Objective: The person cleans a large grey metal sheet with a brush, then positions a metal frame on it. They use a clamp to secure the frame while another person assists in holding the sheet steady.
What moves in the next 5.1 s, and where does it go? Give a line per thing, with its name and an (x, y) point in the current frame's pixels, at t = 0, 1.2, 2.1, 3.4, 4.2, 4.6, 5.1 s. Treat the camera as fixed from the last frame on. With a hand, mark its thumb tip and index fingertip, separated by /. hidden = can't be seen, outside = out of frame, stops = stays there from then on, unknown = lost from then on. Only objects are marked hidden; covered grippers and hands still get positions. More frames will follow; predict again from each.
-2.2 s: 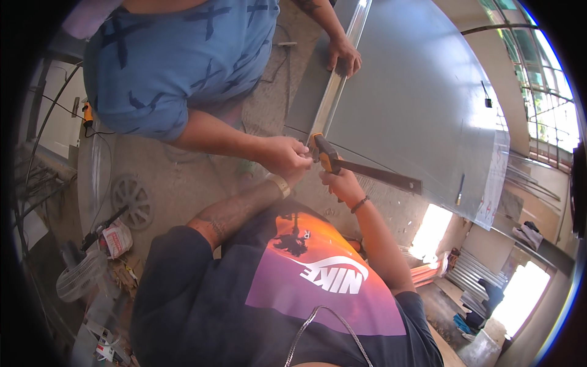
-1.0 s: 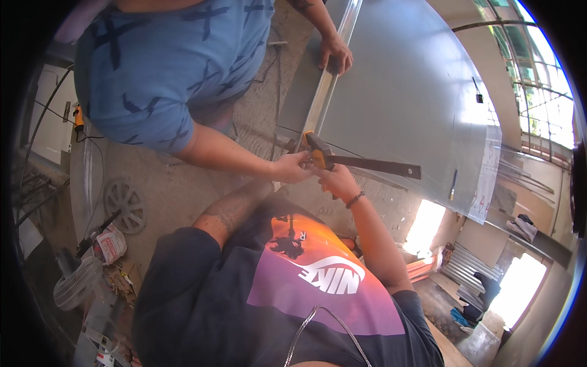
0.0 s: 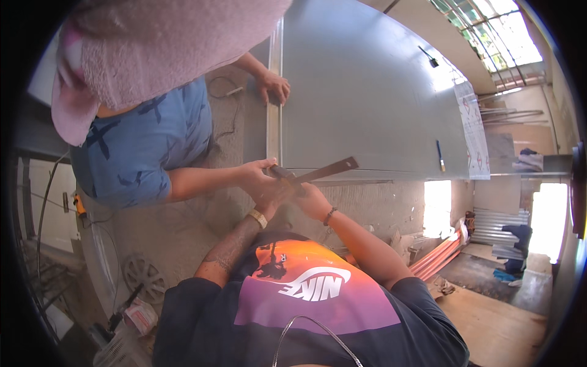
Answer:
left hand: (276, 185)/(283, 179) (276, 187)/(284, 185) (284, 185)/(288, 181) (284, 184)/(287, 182) (284, 184)/(288, 182) (285, 183)/(289, 182) (288, 183)/(289, 177)
right hand: (291, 198)/(290, 191) (290, 199)/(290, 192) (298, 196)/(302, 192) (298, 199)/(299, 193) (296, 198)/(299, 194) (298, 203)/(299, 194) (301, 197)/(306, 196)

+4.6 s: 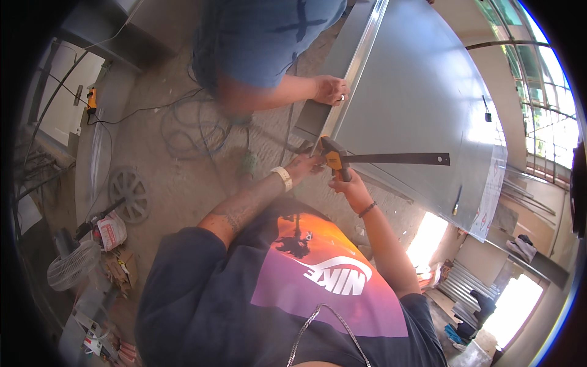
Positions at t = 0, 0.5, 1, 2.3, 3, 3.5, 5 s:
left hand: (323, 158)/(325, 159) (326, 159)/(328, 154) (320, 158)/(313, 153) (297, 154)/(294, 156) (327, 168)/(329, 175) (332, 170)/(331, 173) (345, 174)/(337, 179)
right hand: (331, 183)/(334, 175) (334, 178)/(339, 180) (338, 182)/(338, 177) (303, 170)/(307, 168) (309, 166)/(309, 168) (312, 168)/(310, 170) (330, 173)/(327, 177)

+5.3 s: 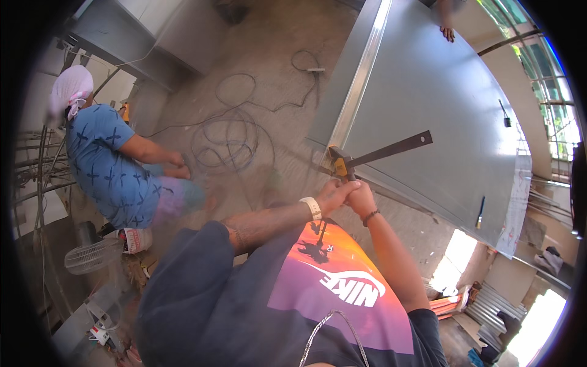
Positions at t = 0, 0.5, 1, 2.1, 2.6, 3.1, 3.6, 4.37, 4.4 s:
blue-handled paintbrush: (481, 213) (481, 213) (481, 213) (481, 213) (481, 213) (474, 203) (468, 209) (474, 182) (474, 181)
left hand: (358, 183)/(353, 189) (357, 182)/(352, 187) (342, 176)/(343, 185) (356, 209)/(352, 207) (442, 176)/(443, 170) (447, 161)/(445, 154) (446, 158)/(442, 150) (408, 144)/(401, 136) (404, 134)/(397, 125)
right hand: (345, 185)/(341, 188) (340, 185)/(340, 187) (333, 179)/(331, 183) (382, 243)/(375, 240) (459, 232)/(456, 229) (471, 206)/(475, 207) (466, 203)/(468, 203) (467, 182)/(471, 177) (466, 179)/(470, 174)

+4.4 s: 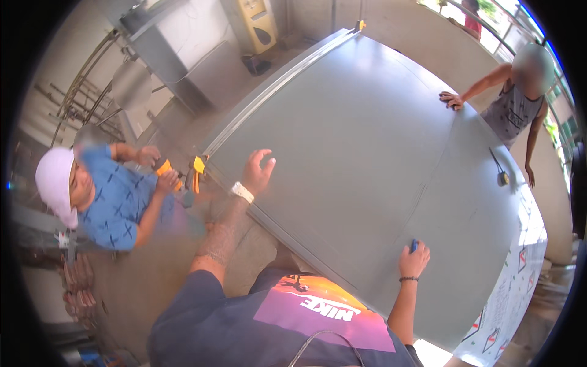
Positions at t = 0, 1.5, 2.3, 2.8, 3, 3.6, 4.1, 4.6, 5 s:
blue-handled paintbrush: (414, 250) (413, 268) (413, 268) (413, 268) (413, 268) (413, 268) (413, 268) (413, 268) hidden
left hand: (273, 160)/(270, 153) (310, 79)/(308, 66) (314, 76)/(309, 67) (314, 77)/(309, 66) (312, 77)/(307, 65) (312, 78)/(305, 66) (314, 79)/(307, 67) stops
right hand: (407, 248)/(417, 243) (385, 230)/(404, 221) (385, 230)/(404, 221) (383, 233)/(402, 222) (382, 235)/(402, 223) (380, 230)/(400, 219) unknown

